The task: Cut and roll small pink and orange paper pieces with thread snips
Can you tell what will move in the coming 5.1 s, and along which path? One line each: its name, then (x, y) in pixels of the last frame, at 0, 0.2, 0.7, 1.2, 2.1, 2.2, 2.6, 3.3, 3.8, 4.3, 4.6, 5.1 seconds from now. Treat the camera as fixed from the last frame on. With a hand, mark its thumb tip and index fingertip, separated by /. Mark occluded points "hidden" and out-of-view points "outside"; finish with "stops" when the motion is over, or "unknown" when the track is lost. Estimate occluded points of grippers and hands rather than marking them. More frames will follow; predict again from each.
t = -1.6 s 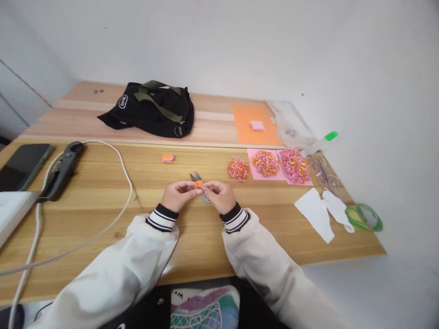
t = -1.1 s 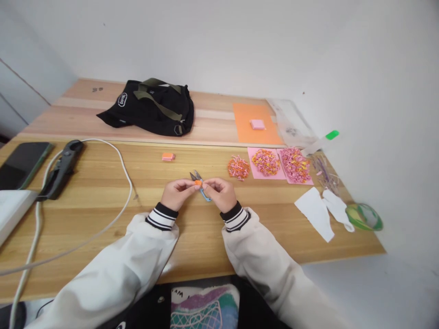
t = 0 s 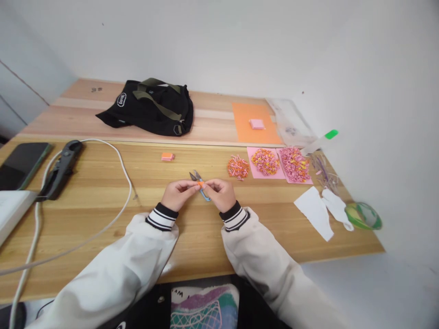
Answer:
left hand: (203, 189)/(201, 185) (203, 188)/(201, 185) (203, 188)/(202, 186) (203, 189)/(201, 186) (201, 188)/(198, 185) (201, 188)/(198, 185) (199, 188)/(198, 185) (203, 192)/(199, 188) (204, 192)/(199, 189) stops

